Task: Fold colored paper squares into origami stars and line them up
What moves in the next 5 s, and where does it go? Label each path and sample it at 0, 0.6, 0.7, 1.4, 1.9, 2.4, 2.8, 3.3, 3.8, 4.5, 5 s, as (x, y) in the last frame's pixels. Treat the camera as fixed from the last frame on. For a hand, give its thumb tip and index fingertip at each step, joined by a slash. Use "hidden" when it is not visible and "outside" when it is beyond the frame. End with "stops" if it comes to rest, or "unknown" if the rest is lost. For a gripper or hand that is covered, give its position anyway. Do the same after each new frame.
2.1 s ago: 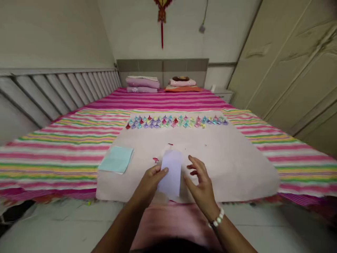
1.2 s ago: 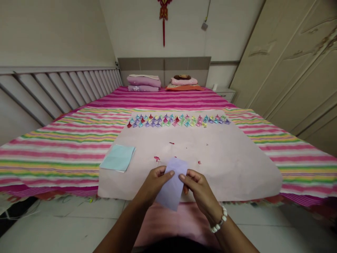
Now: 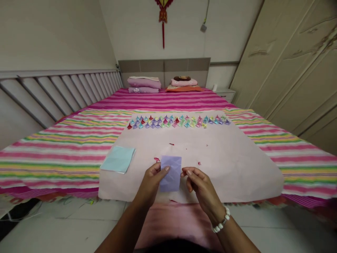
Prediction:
lavender origami paper: (171, 174) (180, 165) (182, 165) (183, 165) (179, 169) (177, 174) (177, 175) (177, 174) (178, 175) (175, 175) (177, 180)
left hand: (170, 166)/(173, 164) (159, 161)/(165, 162) (161, 162)/(174, 167) (176, 176)/(176, 168) (169, 167)/(169, 166) (173, 168)/(177, 172) (178, 174)/(180, 174) (180, 181)/(176, 174) (181, 182)/(180, 186) (176, 176)/(176, 181) (174, 176)/(176, 179)
right hand: (186, 170)/(183, 170) (186, 175)/(183, 167) (185, 177)/(182, 170) (182, 175)/(185, 177) (190, 169)/(197, 156) (183, 178)/(183, 170) (185, 178)/(184, 164) (184, 179)/(185, 164) (181, 178)/(184, 183) (177, 180)/(178, 186) (183, 179)/(181, 181)

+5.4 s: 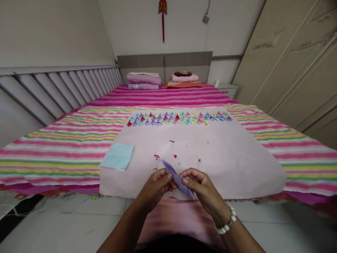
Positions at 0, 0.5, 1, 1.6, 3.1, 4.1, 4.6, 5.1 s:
lavender origami paper: (177, 179) (180, 179) (175, 174) (176, 179) (180, 177) (180, 171) (180, 174) (178, 176)
left hand: (174, 173)/(176, 177) (177, 173)/(179, 175) (179, 176)/(181, 173) (174, 175)/(180, 171) (178, 176)/(175, 177) (176, 178)/(168, 162) (174, 180)/(180, 180) (176, 179)/(178, 179)
right hand: (182, 179)/(181, 178) (180, 178)/(178, 175) (180, 176)/(175, 171) (180, 177)/(175, 169) (184, 171)/(185, 159) (180, 177)/(181, 179) (180, 181)/(180, 181) (179, 181)/(178, 178)

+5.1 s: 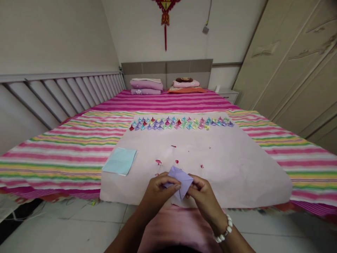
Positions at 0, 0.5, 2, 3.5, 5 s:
left hand: (178, 186)/(180, 185) (177, 181)/(169, 162) (180, 186)/(181, 187) (178, 184)/(174, 192) (182, 188)/(182, 172)
right hand: (181, 187)/(181, 185) (181, 181)/(184, 185) (182, 186)/(184, 170) (185, 177)/(186, 186) (188, 182)/(182, 181)

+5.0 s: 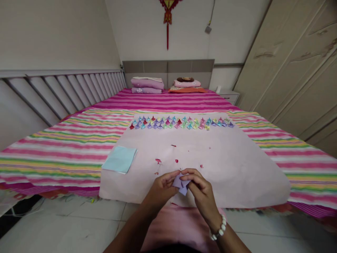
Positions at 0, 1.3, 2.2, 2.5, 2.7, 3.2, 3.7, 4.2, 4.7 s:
left hand: (182, 187)/(182, 171) (178, 176)/(174, 175) (182, 185)/(179, 188) (179, 181)/(174, 173) (177, 178)/(171, 173) (179, 181)/(176, 180) (175, 180)/(179, 180) (178, 180)/(180, 174) (179, 184)/(180, 176)
right hand: (188, 181)/(181, 180) (182, 175)/(182, 181) (187, 171)/(189, 180) (185, 174)/(183, 170) (185, 180)/(185, 169) (183, 183)/(183, 180) (186, 184)/(185, 182) (182, 181)/(183, 175) (182, 183)/(180, 176)

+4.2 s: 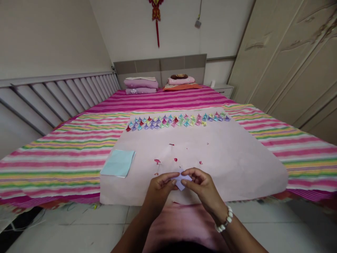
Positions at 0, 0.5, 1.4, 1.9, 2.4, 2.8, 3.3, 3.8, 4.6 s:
left hand: (177, 180)/(179, 174) (179, 183)/(179, 175) (177, 178)/(176, 183) (178, 180)/(177, 180) (178, 179)/(180, 177) (178, 181)/(178, 181) (177, 180)/(175, 181) (180, 183)/(180, 174) (177, 183)/(181, 174)
right hand: (181, 181)/(182, 174) (181, 182)/(180, 175) (180, 183)/(188, 187) (180, 182)/(185, 184) (181, 177)/(180, 181) (182, 175)/(182, 183) (180, 181)/(178, 179) (180, 179)/(177, 177) (186, 181)/(182, 182)

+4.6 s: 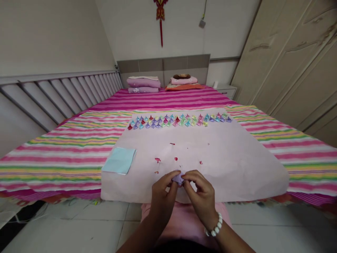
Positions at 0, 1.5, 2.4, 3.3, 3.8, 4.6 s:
lavender origami paper: (179, 180) (183, 180) (180, 180) (178, 184) (177, 184) (179, 188)
left hand: (177, 182)/(180, 173) (180, 182)/(177, 191) (176, 176)/(176, 187) (177, 183)/(172, 182) (180, 183)/(177, 183) (179, 183)/(176, 187)
right hand: (185, 180)/(181, 181) (184, 173)/(187, 181) (182, 182)/(183, 170) (180, 182)/(182, 180) (179, 185)/(180, 182) (180, 186)/(181, 184)

